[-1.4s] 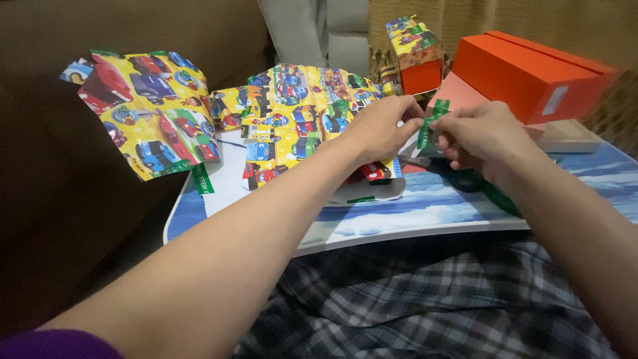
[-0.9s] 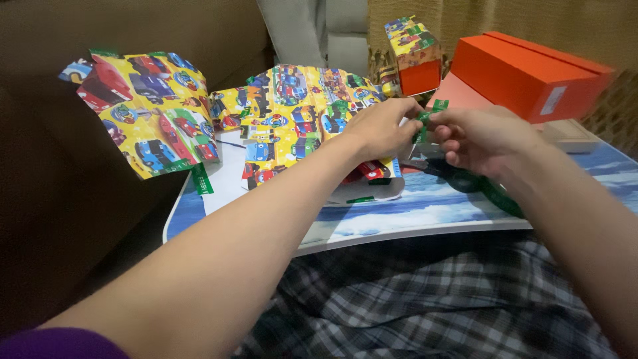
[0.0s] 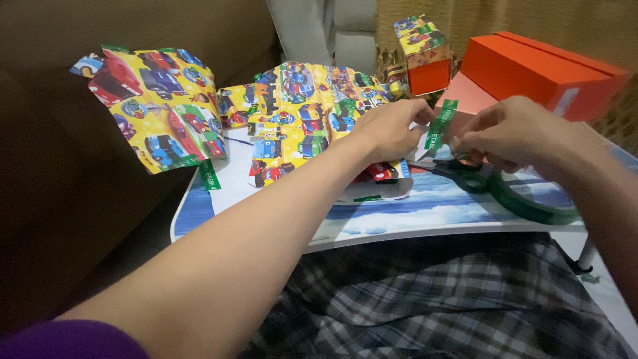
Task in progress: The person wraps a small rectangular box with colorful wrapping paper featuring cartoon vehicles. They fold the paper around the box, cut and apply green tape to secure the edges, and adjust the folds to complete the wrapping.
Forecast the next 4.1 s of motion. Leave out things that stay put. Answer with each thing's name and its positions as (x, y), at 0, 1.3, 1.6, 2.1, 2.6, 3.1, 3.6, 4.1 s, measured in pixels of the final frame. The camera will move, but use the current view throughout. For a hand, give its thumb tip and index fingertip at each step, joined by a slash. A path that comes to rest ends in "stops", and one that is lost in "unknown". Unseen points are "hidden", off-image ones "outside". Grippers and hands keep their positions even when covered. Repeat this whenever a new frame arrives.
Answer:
left hand: (422, 132)/(431, 117) (416, 146)/(421, 142) (416, 147)/(412, 142) (416, 147)/(411, 145) (415, 148)/(411, 146) (415, 146)/(413, 145) (416, 147)/(414, 145) (433, 111)/(427, 120)
right hand: (461, 144)/(465, 148) (445, 125)/(440, 136) (451, 126)/(444, 134) (446, 126)/(441, 134) (448, 127)/(442, 136) (441, 123)/(441, 132) (458, 120)/(455, 130) (458, 112)/(446, 130)

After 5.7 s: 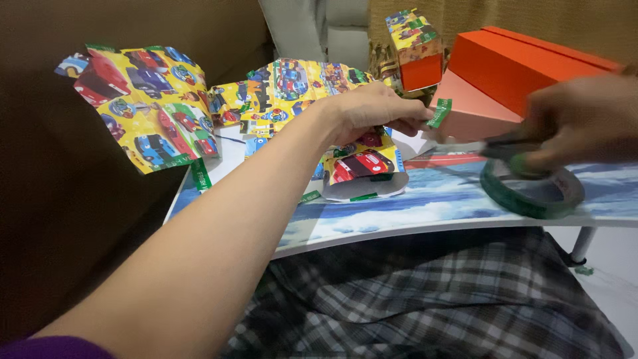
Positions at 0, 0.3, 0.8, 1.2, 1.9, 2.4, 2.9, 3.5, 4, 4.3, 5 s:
scissors with black and green handles: (490, 149) (508, 116) (478, 119) (481, 120) (515, 125) (506, 109) (488, 111) (485, 114) (486, 113) (487, 112) (483, 124)
small piece of green tape: hidden hidden hidden hidden (419, 94) (418, 93) (412, 90) (412, 91) (412, 91) (413, 92) (376, 56)
left hand: (431, 118)/(421, 127) (428, 115)/(422, 126) (427, 110)/(428, 122) (429, 113)/(429, 123) (431, 132)/(393, 88) (447, 122)/(430, 119) (435, 116)/(423, 117) (435, 117)/(425, 119) (436, 118)/(424, 119) (434, 120)/(420, 119) (395, 72)/(398, 83)
right hand: (520, 170)/(537, 138) (539, 153)/(540, 101) (519, 147)/(529, 107) (523, 146)/(533, 116) (555, 153)/(563, 108) (550, 140)/(560, 87) (535, 135)/(544, 89) (533, 137)/(542, 98) (528, 130)/(536, 99) (531, 131)/(538, 103) (527, 148)/(541, 125)

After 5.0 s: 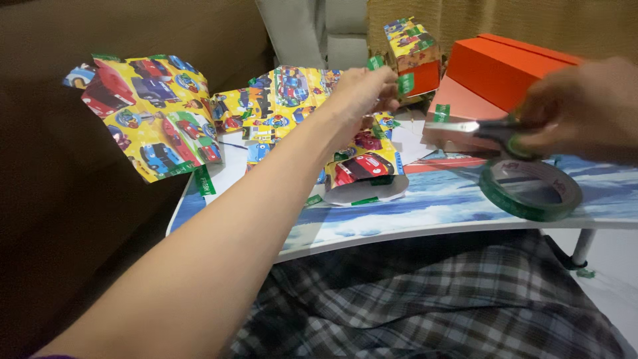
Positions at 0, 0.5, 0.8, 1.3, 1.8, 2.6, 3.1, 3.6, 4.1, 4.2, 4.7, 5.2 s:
scissors with black and green handles: (480, 129) (483, 156) (526, 157) stops
small piece of green tape: (375, 63) (366, 51) (367, 57) (351, 50) (290, 42) hidden hidden hidden hidden hidden hidden hidden
small piece of green tape: (406, 84) (401, 80) (402, 84) (385, 83) (399, 68) hidden hidden (379, 123) (380, 127) (400, 85) (383, 114) (376, 124)
left hand: (393, 78)/(397, 89) (374, 81)/(367, 63) (378, 85)/(372, 68) (361, 81)/(355, 60) (340, 74)/(281, 48) (321, 95)/(319, 96) (342, 119)/(316, 95) (353, 126)/(347, 82) (372, 123)/(358, 82) (374, 127)/(354, 84) (392, 139)/(343, 83) (394, 145)/(339, 85)
right hand: (524, 152)/(537, 129) (516, 183)/(521, 173) (448, 81)/(450, 86) (402, 62)/(400, 81) (414, 66)/(412, 71) (356, 150)/(384, 74) (395, 118)/(398, 70) (384, 130)/(412, 73) (386, 125)/(411, 76) (397, 103)/(408, 87) (386, 104)/(400, 114) (373, 112)/(391, 122)

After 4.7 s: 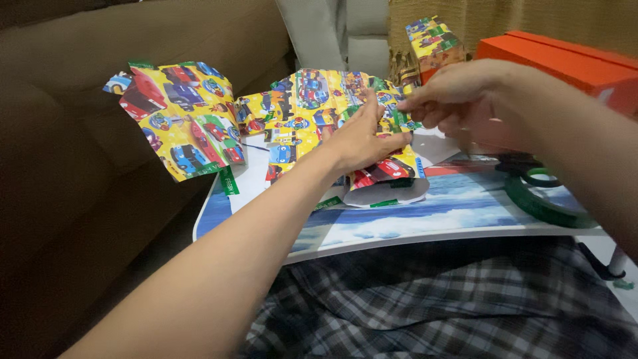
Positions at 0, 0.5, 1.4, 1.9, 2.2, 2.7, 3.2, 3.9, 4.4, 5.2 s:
small box wrapped in cartoon vehicle paper: (383, 154) (381, 154) (381, 154) (381, 155) (377, 157) (380, 157) (381, 156) (378, 153) (383, 140) (391, 105)
small piece of green tape: hidden hidden hidden hidden hidden hidden (428, 22) (435, 75) (434, 63) hidden
small piece of green tape: (402, 116) (394, 126) (396, 129) (396, 125) (396, 127) (398, 130) (399, 134) (394, 131) (393, 95) hidden
left hand: (411, 141)/(361, 85) (413, 146)/(357, 88) (413, 146)/(358, 86) (411, 145)/(356, 88) (401, 148)/(358, 85) (409, 149)/(357, 86) (449, 54)/(432, 32) (373, 123)/(351, 132) (366, 107)/(365, 113) (397, 25)/(367, 19)
right hand: (404, 105)/(419, 115) (391, 114)/(410, 124) (395, 118)/(410, 125) (399, 105)/(402, 113) (379, 119)/(377, 142) (390, 118)/(389, 147) (448, 32)/(435, 53) (433, 85)/(434, 98) (401, 115)/(441, 67) (409, 104)/(435, 3)

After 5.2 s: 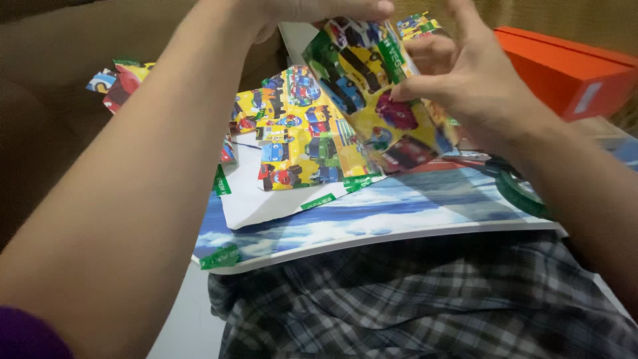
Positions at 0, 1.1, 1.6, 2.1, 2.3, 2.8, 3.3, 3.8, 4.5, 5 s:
small box wrapped in cartoon vehicle paper: (379, 95) (411, 145) (391, 157) (386, 160) (385, 160) (383, 160) (387, 158) stops
small piece of green tape: hidden (359, 75) (331, 100) (327, 129) (319, 135) (317, 138) stops
left hand: (385, 14)/(355, 9) (338, 111)/(339, 120) (307, 130)/(316, 139) (314, 143)/(319, 146) (316, 144)/(318, 148) stops
right hand: (399, 94)/outside (398, 114)/(371, 75) (335, 100)/(347, 107) (322, 123)/(337, 125) (319, 130)/(336, 128) (319, 136)/(343, 132) (317, 131)/(340, 127) (316, 132)/(339, 127) (318, 133)/(337, 129) (321, 143)/(348, 131)

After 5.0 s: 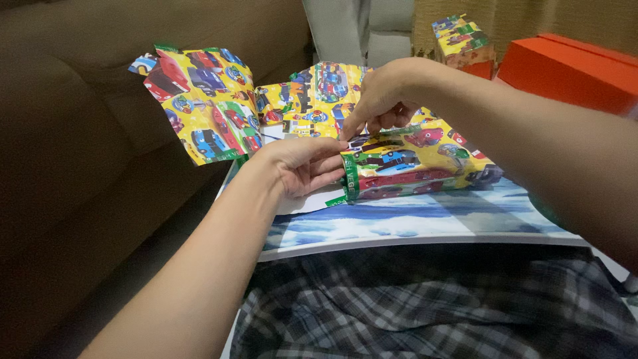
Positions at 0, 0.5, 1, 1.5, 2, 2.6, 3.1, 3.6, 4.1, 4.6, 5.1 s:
small box wrapped in cartoon vehicle paper: (417, 161) (414, 162) (414, 168) (421, 163) (411, 158) (416, 91) (409, 127) (439, 169) stops
green tape strip: hidden hidden (490, 116) (490, 116) (490, 116) (490, 116) (490, 116) (490, 116) (493, 118) (494, 114) (491, 99)
left hand: (344, 146)/(343, 148) (345, 143)/(343, 143) (347, 133)/(349, 142) (331, 117)/(328, 140) (389, 133)/(379, 145) (389, 106)/(363, 90) (354, 71)/(366, 92) (372, 107)/(350, 90) (472, 117)/(478, 110) (474, 133)/(484, 114) (466, 110)/(490, 83)
right hand: (346, 142)/(374, 132) (363, 126)/(365, 128) (368, 134)/(357, 133) (410, 103)/(407, 112) (426, 164)/(447, 191) (429, 64)/(415, 84) (410, 93)/(413, 115) (505, 95)/(501, 94) (503, 104)/(511, 110) (511, 102)/(513, 114) (509, 79)/(499, 99)

